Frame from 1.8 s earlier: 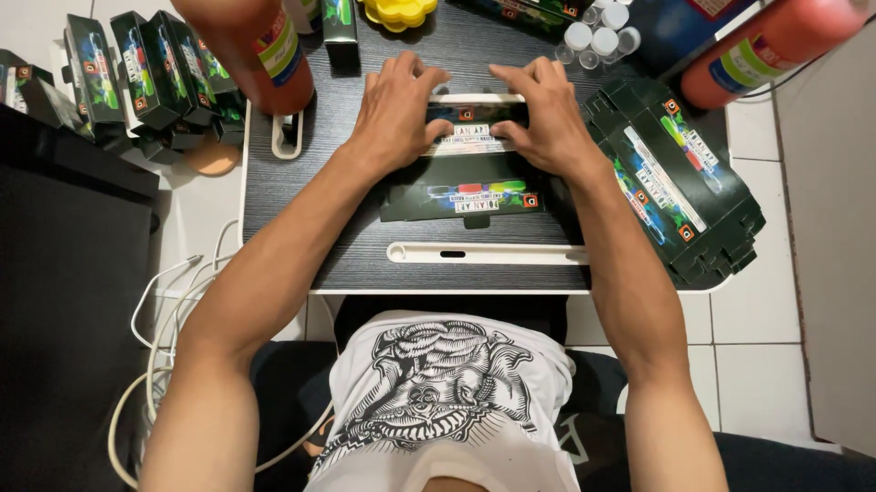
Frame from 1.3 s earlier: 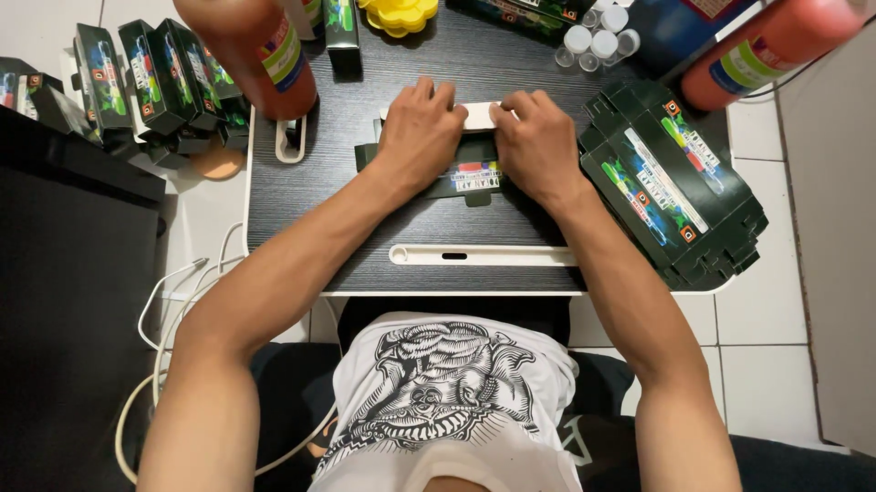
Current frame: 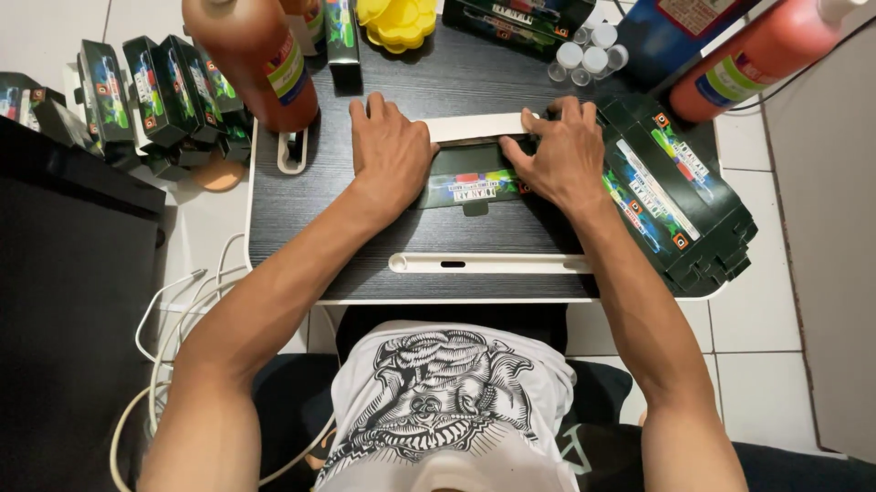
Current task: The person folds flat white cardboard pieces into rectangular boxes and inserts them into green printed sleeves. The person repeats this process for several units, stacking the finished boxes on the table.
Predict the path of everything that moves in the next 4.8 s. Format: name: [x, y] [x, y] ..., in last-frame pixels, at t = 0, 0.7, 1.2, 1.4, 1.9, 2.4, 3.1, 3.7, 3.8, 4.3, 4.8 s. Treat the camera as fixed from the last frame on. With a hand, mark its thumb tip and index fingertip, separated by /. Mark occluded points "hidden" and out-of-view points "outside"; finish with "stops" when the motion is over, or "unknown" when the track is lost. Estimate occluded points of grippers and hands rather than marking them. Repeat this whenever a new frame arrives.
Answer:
green printed carton blank with white inside: [474, 160] [474, 161] [471, 144] [470, 147] [464, 153] [468, 148] [466, 150] [466, 130] [475, 130] [460, 127] [456, 115]
left hand: [437, 144]/[413, 143] [443, 149]/[436, 105] [435, 113]/[437, 114] [440, 137]/[441, 136] [453, 149]/[456, 144] [440, 147]/[443, 139] [446, 160]/[408, 125] [463, 118]/[441, 51] [474, 177]/[476, 112] [450, 160]/[446, 163] [456, 145]/[444, 124]
right hand: [504, 141]/[522, 119] [529, 129]/[521, 121] [519, 113]/[512, 116] [519, 155]/[501, 141] [488, 164]/[467, 110] [492, 170]/[503, 124] [505, 151]/[524, 120] [527, 101]/[535, 72] [529, 101]/[539, 66] [507, 123]/[516, 108] [485, 133]/[488, 124]

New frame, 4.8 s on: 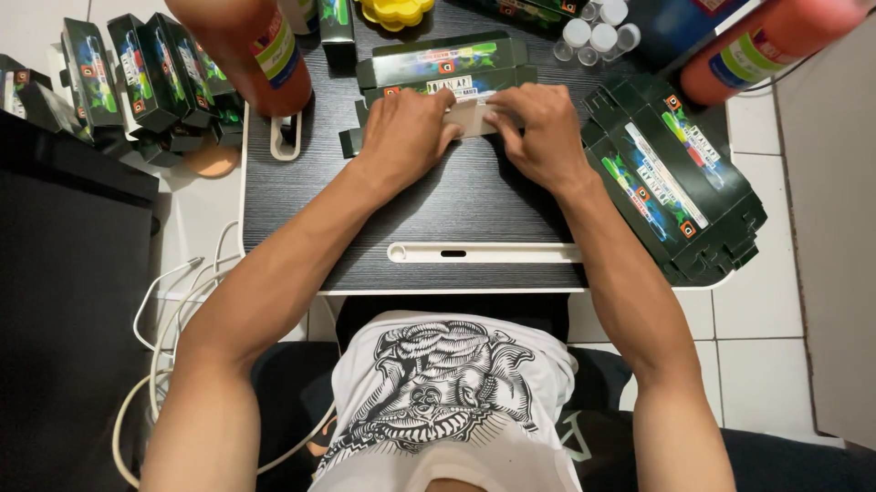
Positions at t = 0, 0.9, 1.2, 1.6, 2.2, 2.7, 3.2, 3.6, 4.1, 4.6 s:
green printed carton blank with white inside: [457, 96] [452, 97] [450, 96] [460, 95] [461, 96] [460, 97] [470, 97] [524, 56] [508, 89] [482, 108]
left hand: [457, 128]/[444, 106] [446, 141]/[392, 94] [433, 145]/[377, 101] [407, 128]/[424, 98] [455, 138]/[417, 103] [417, 151]/[386, 102] [452, 151]/[437, 84] [469, 100]/[461, 90] [469, 87]/[461, 68] [437, 55]/[433, 32]
right hand: [488, 115]/[491, 105] [479, 123]/[511, 78] [492, 123]/[523, 78] [510, 121]/[537, 86] [476, 130]/[519, 85] [517, 133]/[544, 89] [534, 121]/[554, 110] [649, 60]/[670, 18] [543, 86]/[550, 65] [510, 62]/[517, 42]

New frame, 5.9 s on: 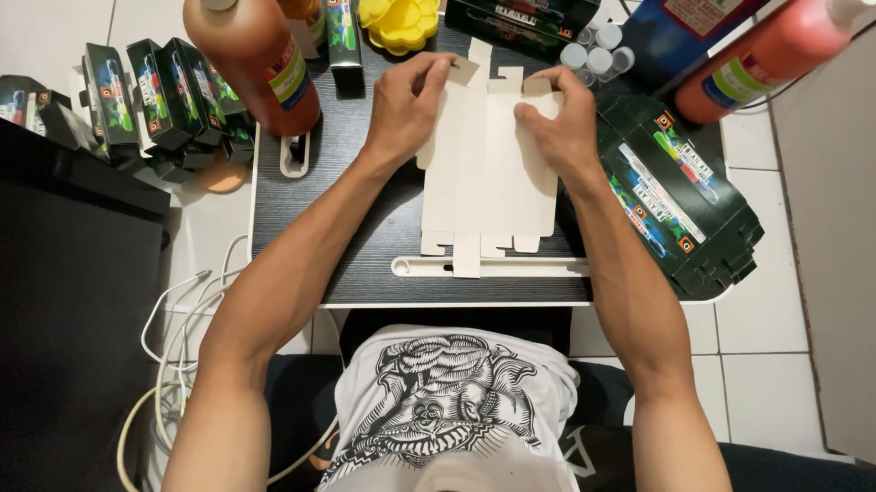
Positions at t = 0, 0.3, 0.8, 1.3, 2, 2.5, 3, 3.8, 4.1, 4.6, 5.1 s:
green printed carton blank with white inside: [487, 161] [489, 166] [486, 159] [487, 155] [486, 156] [490, 168] [490, 166] [488, 167] [487, 176] [477, 186] [479, 189]
left hand: [445, 63]/[459, 59] [452, 67]/[466, 72] [437, 74]/[447, 58] [447, 70]/[438, 84] [452, 67]/[447, 89] [441, 106]/[441, 54] [449, 97]/[444, 93] [454, 100]/[453, 82] [441, 96]/[450, 71] [441, 116]/[456, 111] [451, 104]/[451, 103]
right hand: [522, 107]/[531, 87] [520, 109]/[521, 83] [519, 103]/[526, 73] [521, 96]/[533, 62] [520, 96]/[531, 69] [518, 111]/[521, 88] [516, 105]/[520, 81] [515, 107]/[519, 86] [503, 103]/[511, 77] [484, 133]/[488, 99] [490, 137]/[469, 127]

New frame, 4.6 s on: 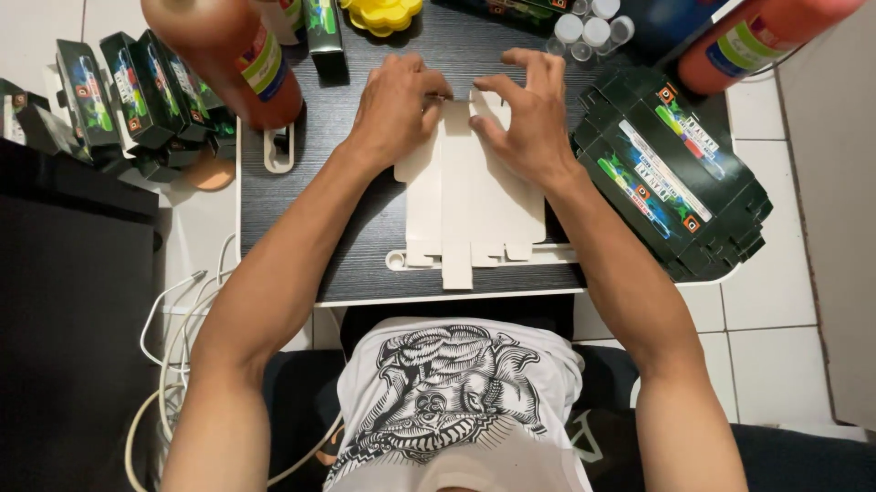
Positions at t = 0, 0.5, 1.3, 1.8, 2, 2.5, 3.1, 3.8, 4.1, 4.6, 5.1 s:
green printed carton blank with white inside: [471, 175] [474, 177] [473, 179] [474, 180] [477, 181] [476, 180] [477, 178] [483, 190] [483, 190] [468, 167] [463, 162]
left hand: [430, 102]/[447, 96] [440, 89]/[440, 88] [448, 125]/[432, 121] [454, 134]/[448, 122] [450, 140]/[446, 143] [447, 140]/[450, 133] [448, 145]/[445, 139] [478, 100]/[467, 99] [472, 119]/[468, 64] [438, 41]/[439, 26] [463, 86]/[459, 42]
right hand: [476, 118]/[479, 82] [483, 123]/[461, 112] [462, 111]/[467, 114] [469, 135]/[467, 117] [462, 141]/[470, 136] [454, 136]/[468, 128] [474, 135]/[467, 115] [462, 102]/[472, 108] [470, 101]/[473, 103] [480, 94]/[497, 64] [487, 82]/[494, 75]

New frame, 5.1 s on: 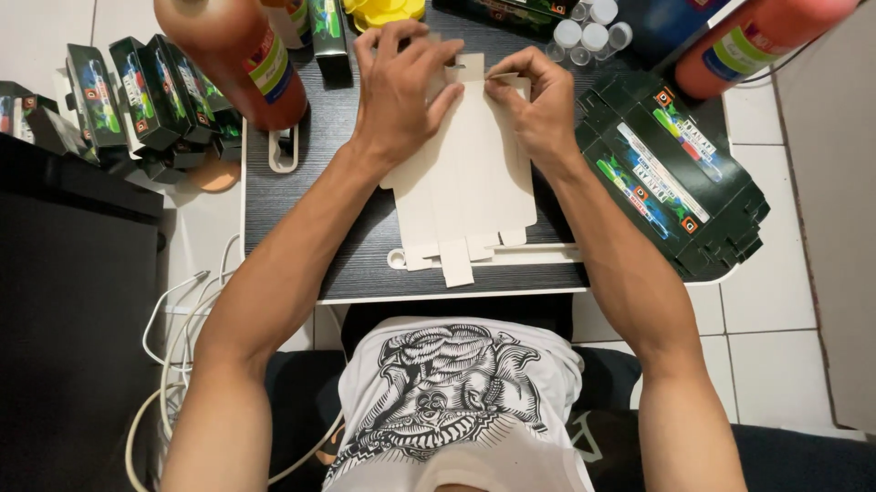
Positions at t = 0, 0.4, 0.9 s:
left hand: [463, 87]/[458, 43] [449, 82]/[451, 94] [476, 129]/[456, 113]
right hand: [486, 83]/[493, 76] [502, 94]/[502, 87] [472, 126]/[464, 103]

